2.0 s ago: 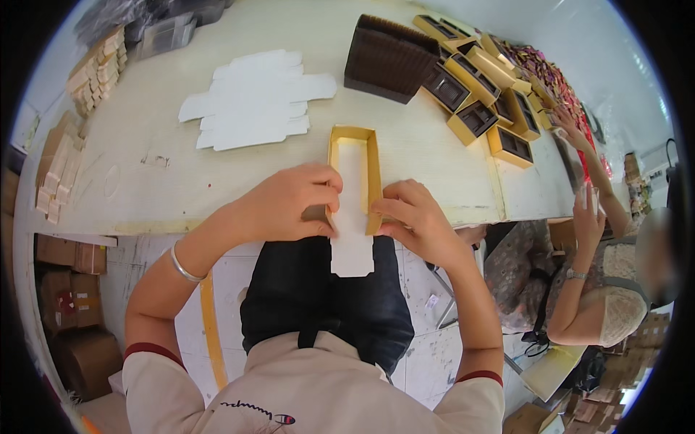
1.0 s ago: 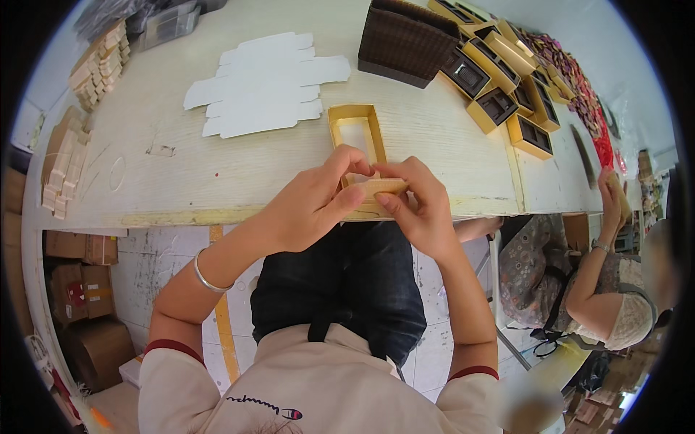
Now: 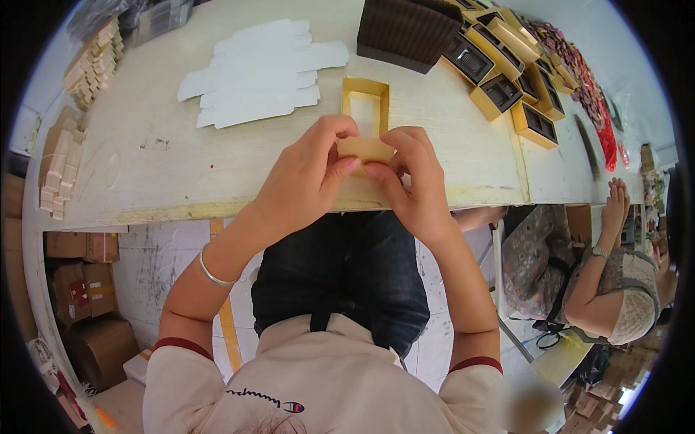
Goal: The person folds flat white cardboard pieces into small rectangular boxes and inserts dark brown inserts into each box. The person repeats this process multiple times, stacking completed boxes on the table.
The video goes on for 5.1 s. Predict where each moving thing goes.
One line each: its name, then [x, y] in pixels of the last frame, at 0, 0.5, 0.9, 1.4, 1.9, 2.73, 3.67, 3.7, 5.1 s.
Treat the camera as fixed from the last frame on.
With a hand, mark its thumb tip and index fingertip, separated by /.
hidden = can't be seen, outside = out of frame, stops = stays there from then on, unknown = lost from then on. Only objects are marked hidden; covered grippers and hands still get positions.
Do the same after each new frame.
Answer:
gold and white cardboard box: [365, 127] [365, 123] [367, 118] [369, 118] [375, 148] [361, 153] [350, 183] [350, 185] [372, 159]
left hand: [351, 159]/[350, 126] [352, 163]/[362, 146] [345, 158]/[360, 143] [339, 165]/[339, 163] [326, 190]/[324, 171] [323, 179]/[320, 113] [312, 140]/[308, 134] [313, 139]/[307, 133] [337, 186]/[344, 97]
right hand: [372, 165]/[378, 135] [373, 171]/[372, 152] [373, 175]/[373, 157] [361, 171]/[365, 164] [330, 198]/[337, 182] [381, 134]/[387, 118] [348, 132]/[345, 128] [349, 131]/[347, 129] [427, 23]/[433, 14]

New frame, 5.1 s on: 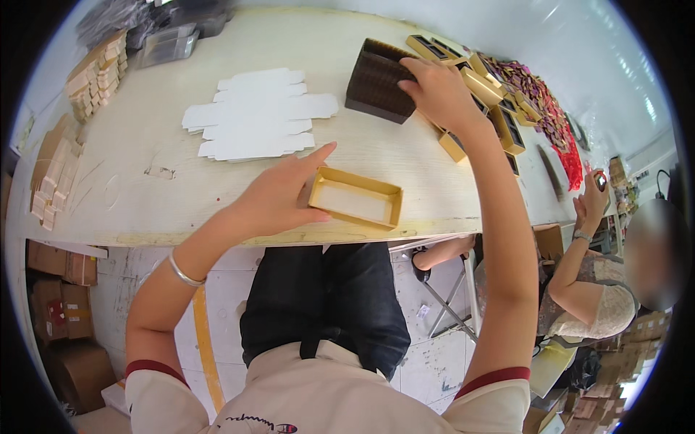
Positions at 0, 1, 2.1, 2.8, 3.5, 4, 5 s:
gold and white cardboard box: [355, 199] [360, 197] [345, 213] [337, 215] [344, 206] [350, 213] [493, 73]
dark brown plastic insert: [395, 60] [397, 53] [347, 202] [339, 208] [345, 199] [350, 206] [493, 72]
left hand: [325, 222]/[332, 146] [331, 220]/[333, 161] [316, 226]/[330, 171] [336, 239]/[349, 181] [332, 225]/[347, 186] [338, 231]/[352, 178] [254, 160]/[248, 142]
right hand: [403, 80]/[408, 71] [418, 59]/[414, 54] [401, 227]/[391, 196] [343, 269]/[356, 212] [355, 228]/[368, 182] [359, 235]/[367, 185] [501, 101]/[517, 79]

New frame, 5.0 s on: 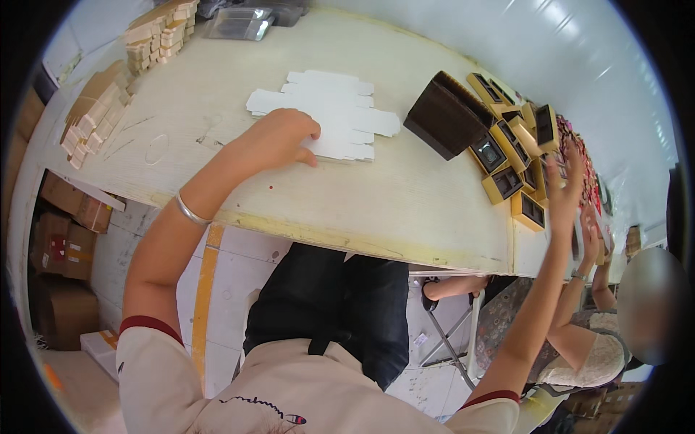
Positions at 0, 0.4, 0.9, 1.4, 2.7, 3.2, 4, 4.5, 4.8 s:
gold and white cardboard box: [324, 114] [387, 191] [384, 214] [386, 212] [386, 225] [393, 221] [397, 220] [399, 213] [400, 210]
left hand: [312, 157]/[310, 138] [356, 237]/[350, 237] [383, 247]/[383, 234] [379, 224]/[372, 221] [396, 205]/[399, 208] [372, 235]/[365, 224] [367, 258]/[365, 244] [387, 252]/[382, 240] [388, 247]/[386, 242]
right hand: [548, 157]/[565, 140] [396, 262]/[405, 240] [399, 260]/[404, 246] [401, 239]/[403, 240] [392, 258]/[397, 247] [436, 236]/[443, 221] [394, 279]/[396, 263] [394, 254]/[402, 247] [401, 259]/[400, 243]

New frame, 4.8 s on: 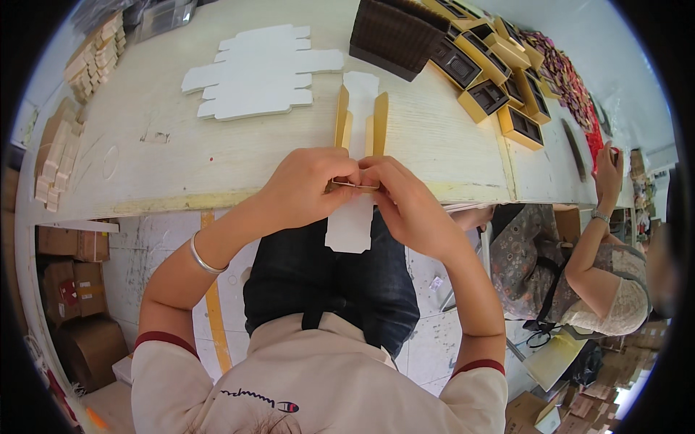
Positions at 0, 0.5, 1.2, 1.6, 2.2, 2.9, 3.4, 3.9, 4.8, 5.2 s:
gold and white cardboard box: [357, 146] [357, 139] [356, 138] [364, 138] [347, 164] [344, 166] [347, 158] [346, 153] [341, 145] [336, 151]
left hand: [354, 193]/[350, 187] [356, 173]/[361, 157] [349, 187]/[343, 183] [347, 189]/[341, 181] [314, 183]/[318, 160] [335, 222]/[330, 213] [347, 207]/[344, 203] [345, 185]/[346, 153] [335, 194]/[328, 190] [313, 186]/[327, 140]
right hand: [375, 203]/[366, 186] [370, 181]/[374, 170] [364, 191]/[365, 180] [362, 197]/[360, 185] [359, 219]/[370, 213] [364, 212]/[370, 203] [380, 232]/[369, 206] [367, 184]/[371, 166] [356, 189]/[354, 187] [385, 185]/[366, 171]

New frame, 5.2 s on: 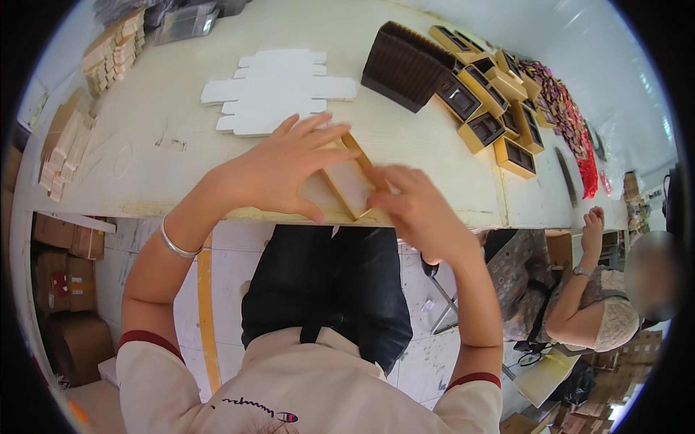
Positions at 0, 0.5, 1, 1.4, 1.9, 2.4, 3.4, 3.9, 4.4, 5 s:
gold and white cardboard box: [347, 174] [372, 173] [371, 177] [376, 188] [360, 196] [359, 177] [366, 215] [521, 45] hidden hidden
dark brown plastic insert: hidden [418, 42] [438, 123] [385, 180] [366, 188] [362, 172] [369, 207] [523, 44] hidden hidden
gold and white cardboard box: [277, 90] [277, 90] [277, 90] [277, 90] [277, 90] [277, 90] [277, 90] [279, 91] [365, 172] [368, 178]
left hand: [324, 204]/[340, 163] [341, 197]/[355, 145] [345, 200]/[350, 140] [346, 208]/[360, 155] [336, 207]/[360, 153] [356, 218]/[375, 159] [342, 234]/[356, 175] [258, 140]/[257, 115] [310, 211]/[319, 202] [363, 214]/[365, 202]
right hand: [390, 208]/[374, 194] [434, 66]/[438, 66] [476, 94]/[461, 94] [403, 143]/[416, 139] [407, 204]/[399, 182] [394, 213]/[382, 189] [378, 246]/[389, 203] [521, 114]/[546, 81] [394, 235]/[399, 209] [389, 229]/[392, 205]

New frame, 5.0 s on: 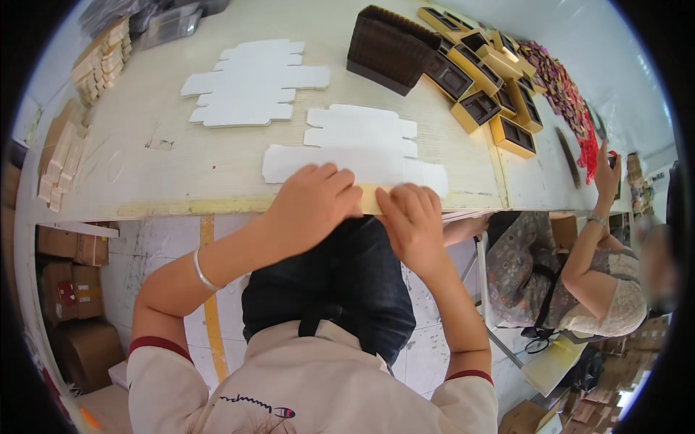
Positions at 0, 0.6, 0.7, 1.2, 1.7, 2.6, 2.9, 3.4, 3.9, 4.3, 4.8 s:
gold and white cardboard box: [356, 165] [369, 173] [374, 179] [357, 191] [354, 186] [364, 192] [364, 182] [364, 173] [364, 169] [365, 159] [368, 152]
left hand: [351, 202]/[353, 190] [358, 203]/[350, 193] [352, 195]/[346, 186] [348, 161]/[365, 153] [350, 169]/[352, 169] [317, 235]/[343, 204] [354, 227]/[352, 210] [364, 211]/[361, 200] [367, 206]/[356, 204] [364, 197]/[366, 178] [359, 181]/[365, 173]
right hand: [381, 216]/[382, 191] [377, 206]/[373, 187] [370, 223]/[367, 183] [370, 228]/[376, 205] [365, 210]/[366, 203] [372, 239]/[383, 210] [373, 218]/[380, 212] [384, 214]/[381, 205] [395, 243]/[380, 200] [379, 202]/[390, 178] [372, 200]/[380, 189]

